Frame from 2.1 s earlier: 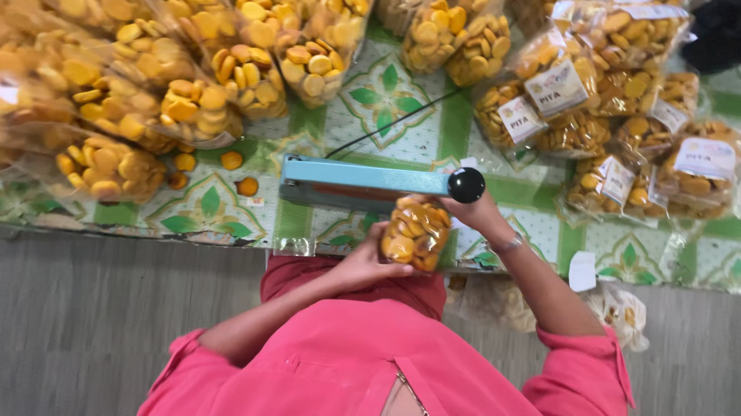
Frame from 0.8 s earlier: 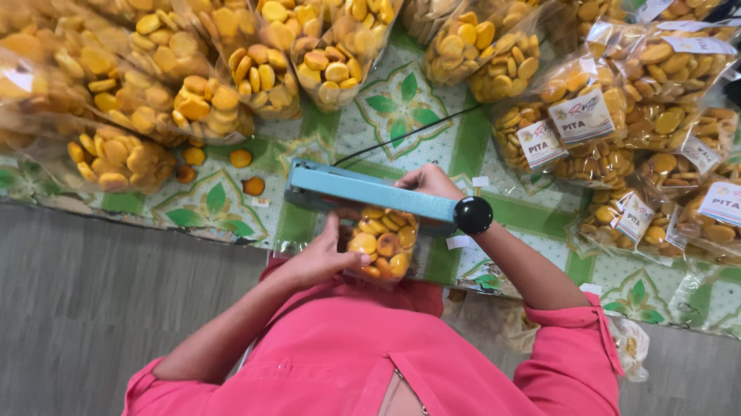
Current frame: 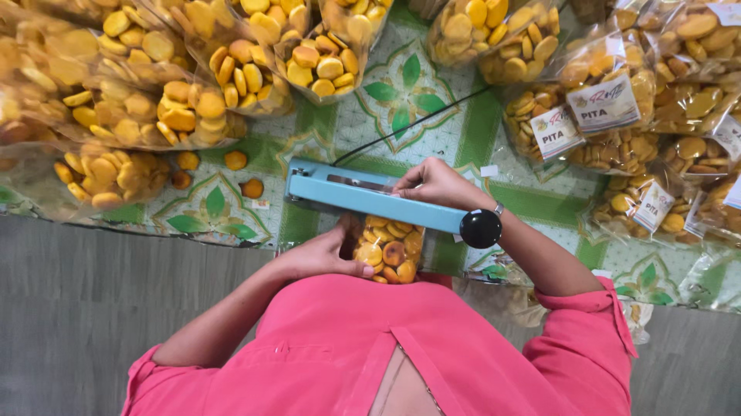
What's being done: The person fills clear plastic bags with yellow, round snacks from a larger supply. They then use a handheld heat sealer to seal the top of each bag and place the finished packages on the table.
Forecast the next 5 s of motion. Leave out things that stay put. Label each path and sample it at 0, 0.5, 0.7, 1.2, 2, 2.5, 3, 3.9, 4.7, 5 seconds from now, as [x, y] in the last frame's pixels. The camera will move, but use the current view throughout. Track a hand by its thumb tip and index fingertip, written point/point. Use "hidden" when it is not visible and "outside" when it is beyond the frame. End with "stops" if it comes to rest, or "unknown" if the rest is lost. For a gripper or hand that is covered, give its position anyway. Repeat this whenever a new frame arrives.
clear plastic bag of yellow round snacks: [389, 246] [406, 252] [436, 276] [529, 229] [519, 303] [479, 254] [475, 260] [433, 275] [439, 286] [441, 286]
left hand: [369, 272]/[369, 222] [379, 286]/[389, 221] [415, 309]/[435, 231] [511, 336]/[497, 204] [683, 341]/[734, 343] [423, 303]/[450, 289] [503, 299]/[540, 297] [478, 275]/[475, 262] [448, 264]/[440, 256] [456, 263]/[436, 256]
right hand: [399, 197]/[395, 193] [438, 219]/[448, 206] [468, 265]/[474, 260] [479, 255]/[536, 207] [506, 311]/[512, 208] [533, 260]/[502, 151] [560, 215]/[478, 145] [508, 192]/[452, 174] [518, 190]/[442, 164] [501, 186]/[435, 177]

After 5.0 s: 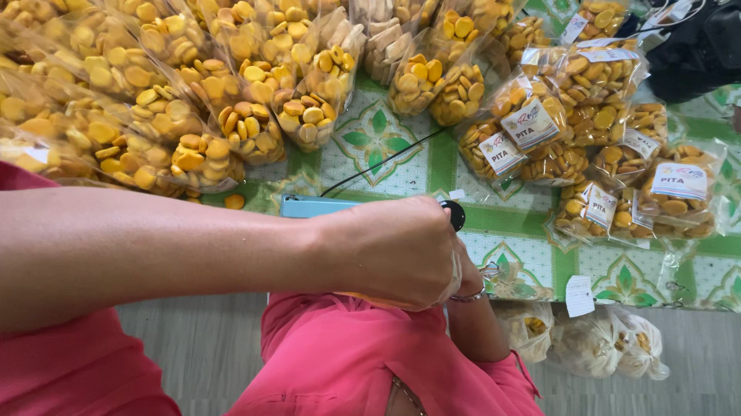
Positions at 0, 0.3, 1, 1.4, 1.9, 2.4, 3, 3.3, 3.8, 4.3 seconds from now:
clear plastic bag of yellow round snacks: [411, 296] [388, 302] [421, 234] [430, 238] [420, 233] [404, 238] [398, 235] [415, 266] [416, 243] [376, 288]
left hand: [411, 260]/[394, 254] [408, 263]/[391, 262] [421, 244]/[403, 228] [456, 214]/[444, 216] [458, 216]/[444, 208] [361, 237]/[372, 233] [380, 245]/[368, 224] [402, 257]/[408, 250] [342, 294]/[406, 249] [356, 304]/[369, 293]
right hand: [447, 213]/[398, 217] [445, 215]/[395, 219] [491, 221]/[451, 188] [491, 204]/[453, 180] [440, 246]/[442, 191] [423, 248]/[439, 191] [451, 240]/[433, 176] [455, 240]/[441, 197] [400, 285]/[400, 245] [394, 283]/[395, 280]

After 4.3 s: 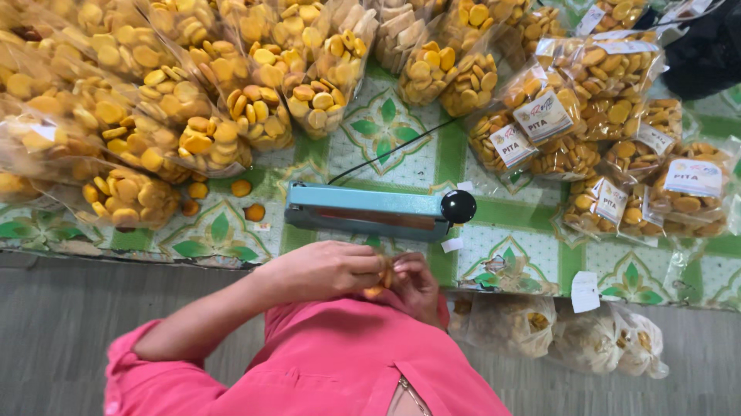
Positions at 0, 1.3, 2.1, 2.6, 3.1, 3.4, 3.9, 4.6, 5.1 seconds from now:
clear plastic bag of yellow round snacks: [380, 278] [377, 275] [380, 268] stops
left hand: [361, 293]/[374, 283] [366, 266]/[371, 259] [371, 300]/[377, 273] [372, 265]/[370, 260] [373, 266]/[376, 259] [375, 266]/[373, 258] [375, 271]/[371, 257] [379, 267]/[378, 260] [373, 264]/[371, 257]
right hand: [397, 274]/[398, 272] [409, 252]/[419, 250] [398, 285]/[401, 276] [394, 270]/[410, 245] [387, 281]/[411, 270] [394, 278]/[395, 274] [388, 269]/[392, 263] [384, 273]/[389, 257] [382, 270]/[386, 259]

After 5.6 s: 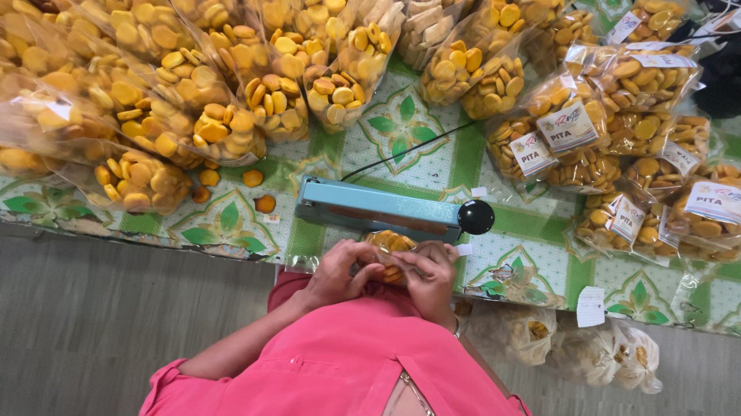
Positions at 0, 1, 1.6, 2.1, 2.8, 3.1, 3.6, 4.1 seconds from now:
left hand: [380, 269]/[370, 252] [357, 262]/[379, 256] [359, 265]/[374, 253] [371, 274]/[373, 244] [376, 263]/[383, 260] [377, 267]/[381, 262] [377, 264]/[378, 259] [382, 262]/[381, 254]
right hand: [395, 261]/[398, 254] [393, 269]/[398, 256] [394, 271]/[392, 266] [397, 264]/[396, 260] [420, 255]/[419, 246] [415, 260]/[415, 251] [415, 256]/[419, 254] [394, 264]/[397, 257]

